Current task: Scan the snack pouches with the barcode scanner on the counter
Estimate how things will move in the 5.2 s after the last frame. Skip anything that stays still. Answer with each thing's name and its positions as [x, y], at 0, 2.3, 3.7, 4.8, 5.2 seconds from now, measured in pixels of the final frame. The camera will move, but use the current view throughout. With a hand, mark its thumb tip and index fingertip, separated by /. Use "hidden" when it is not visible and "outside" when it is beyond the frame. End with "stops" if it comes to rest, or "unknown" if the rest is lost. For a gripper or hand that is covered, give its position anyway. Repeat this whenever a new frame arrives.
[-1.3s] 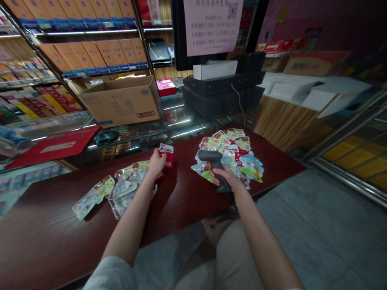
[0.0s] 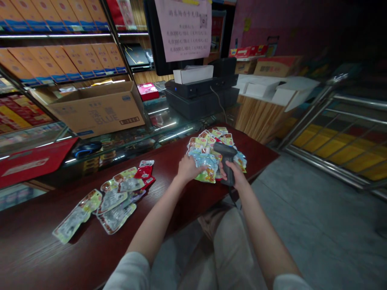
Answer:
gray barcode scanner: [227, 158] [208, 160] [232, 161] [199, 160] [201, 159]
blue and green spouted jelly pouch: [204, 167] [161, 160] [144, 170] stops
blue spouted jelly pouch: hidden [191, 165] [183, 152] [167, 149] [168, 149]
left hand: [204, 167]/[194, 160] [163, 162]/[157, 155] [185, 159]/[178, 157] [175, 154]/[172, 152] [176, 155]/[173, 154]
right hand: [225, 161]/[224, 163] [204, 165]/[206, 167] [228, 165]/[228, 167] [197, 164]/[195, 163] [198, 164]/[197, 164]

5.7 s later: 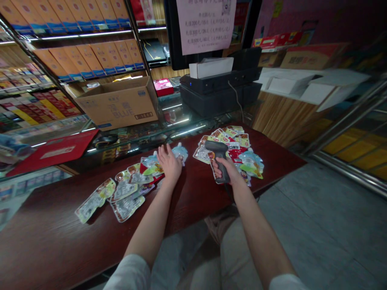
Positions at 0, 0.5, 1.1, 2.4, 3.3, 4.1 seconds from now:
gray barcode scanner: [220, 155] [224, 154] [223, 154] [221, 157] [230, 152] [232, 151]
yellow and clear snack pouch: [203, 152] [203, 152] [186, 139] [179, 144] [153, 163] [151, 165]
yellow and clear snack pouch: hidden hidden [207, 146] [207, 146] [207, 146] [197, 143]
left hand: [179, 157]/[171, 145] [187, 158]/[183, 154] [189, 148]/[186, 146] [178, 151]/[176, 145] [178, 161]/[172, 158] [195, 150]/[192, 147]
right hand: [215, 158]/[216, 159] [218, 155]/[218, 155] [218, 155]/[217, 155] [216, 160]/[214, 160] [225, 154]/[222, 154] [227, 153]/[224, 152]

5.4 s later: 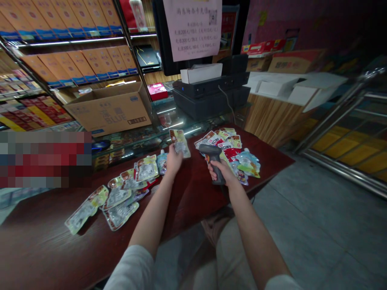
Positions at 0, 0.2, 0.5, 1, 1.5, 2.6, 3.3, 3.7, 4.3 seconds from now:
gray barcode scanner: [215, 158] [215, 159] [215, 159] [217, 158] [236, 151] [242, 159] [212, 160] [209, 160] [209, 162]
yellow and clear snack pouch: [180, 143] [166, 154] [160, 162] [155, 167] stops
yellow and clear snack pouch: [204, 142] [204, 142] [204, 142] [204, 142] [204, 142] [207, 140] [179, 141] [172, 145] [176, 145]
left hand: [180, 151]/[176, 144] [164, 159]/[161, 155] [157, 167]/[150, 154] [178, 168]/[175, 160] [176, 170]/[173, 165] [203, 148]/[196, 143] [181, 148]/[177, 143] [175, 151]/[172, 145] [178, 152]/[175, 148]
right hand: [210, 161]/[207, 160] [210, 162]/[207, 160] [210, 162]/[207, 160] [212, 160]/[212, 161] [230, 153]/[231, 156] [237, 161]/[236, 164] [208, 164]/[205, 162] [205, 164]/[201, 162] [204, 167]/[203, 165]

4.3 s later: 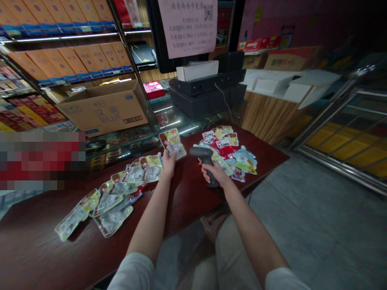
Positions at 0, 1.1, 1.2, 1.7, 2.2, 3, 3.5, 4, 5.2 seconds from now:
gray barcode scanner: [206, 160] [211, 160] [211, 159] [228, 154] [242, 159] [228, 162] [227, 163] [237, 165] [245, 147]
yellow and clear snack pouch: [173, 144] [151, 162] [150, 162] [149, 168] stops
yellow and clear snack pouch: [213, 165] [213, 165] [213, 165] [213, 165] [215, 161] [192, 147] [189, 145] [170, 163] [182, 163]
red snack pouch: hidden hidden hidden hidden hidden [216, 168] [216, 168] [216, 168] [209, 163]
left hand: [175, 151]/[173, 147] [168, 169]/[159, 160] [167, 170]/[156, 161] [180, 166]/[174, 158] [207, 160]/[202, 154] [184, 139]/[184, 138] [182, 137]/[183, 137] [168, 155]/[164, 147] [208, 161]/[203, 153]
right hand: [201, 165]/[201, 164] [206, 164]/[206, 163] [207, 164]/[206, 163] [223, 157]/[224, 160] [236, 161]/[238, 163] [223, 166]/[226, 170] [221, 167]/[225, 171] [233, 168]/[229, 167] [241, 145]/[235, 147]

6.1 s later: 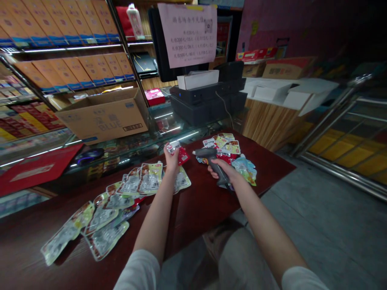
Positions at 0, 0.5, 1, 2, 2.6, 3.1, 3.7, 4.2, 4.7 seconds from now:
gray barcode scanner: [212, 160] [212, 162] [220, 157] [234, 151] [232, 152] [231, 152] [227, 154] [218, 164] [218, 165]
red snack pouch: [177, 151] [176, 164] [175, 177] [169, 188] stops
blue spouted jelly pouch: [209, 158] [209, 158] [209, 158] [210, 156] [208, 154] [205, 153] [180, 160] [172, 163] [173, 163]
right hand: [210, 161]/[208, 164] [208, 165]/[206, 167] [220, 157]/[217, 161] [235, 152]/[228, 154] [232, 150]/[228, 155] [232, 151]/[224, 153] [229, 155]/[222, 157] [219, 167]/[213, 169] [217, 170]/[212, 170]

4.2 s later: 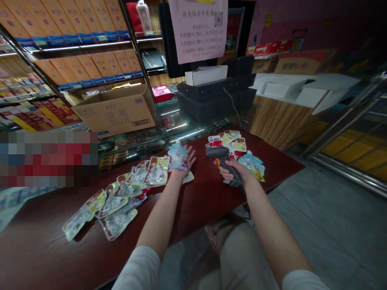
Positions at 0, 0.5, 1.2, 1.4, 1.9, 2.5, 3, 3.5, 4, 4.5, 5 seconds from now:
gray barcode scanner: [224, 160] [223, 160] [225, 159] [224, 158] [225, 158] [227, 157] [227, 158] [255, 151] [254, 154] [244, 159] [227, 168]
blue spouted jelly pouch: [178, 156] [180, 156] [168, 156] [162, 163] [160, 168] [154, 178] stops
red snack pouch: [231, 153] [231, 153] [231, 153] [231, 153] [231, 153] [231, 153] [231, 153] [231, 153] [229, 156] [210, 147] [194, 152]
left hand: [180, 151]/[187, 144] [180, 150]/[189, 143] [163, 148]/[176, 146] [155, 151]/[166, 151] [164, 166]/[162, 161] [194, 166]/[188, 157] [187, 178]/[181, 168] [200, 173]/[196, 163] [222, 160]/[216, 160] [208, 152]/[204, 147] [194, 154]/[192, 149]
right hand: [224, 163]/[218, 164] [222, 165]/[217, 166] [224, 163]/[218, 163] [224, 163]/[218, 163] [224, 163]/[219, 163] [226, 162]/[230, 166] [226, 162]/[230, 165] [249, 154]/[252, 161] [249, 156]/[248, 160] [238, 162]/[239, 164] [221, 174]/[219, 172]

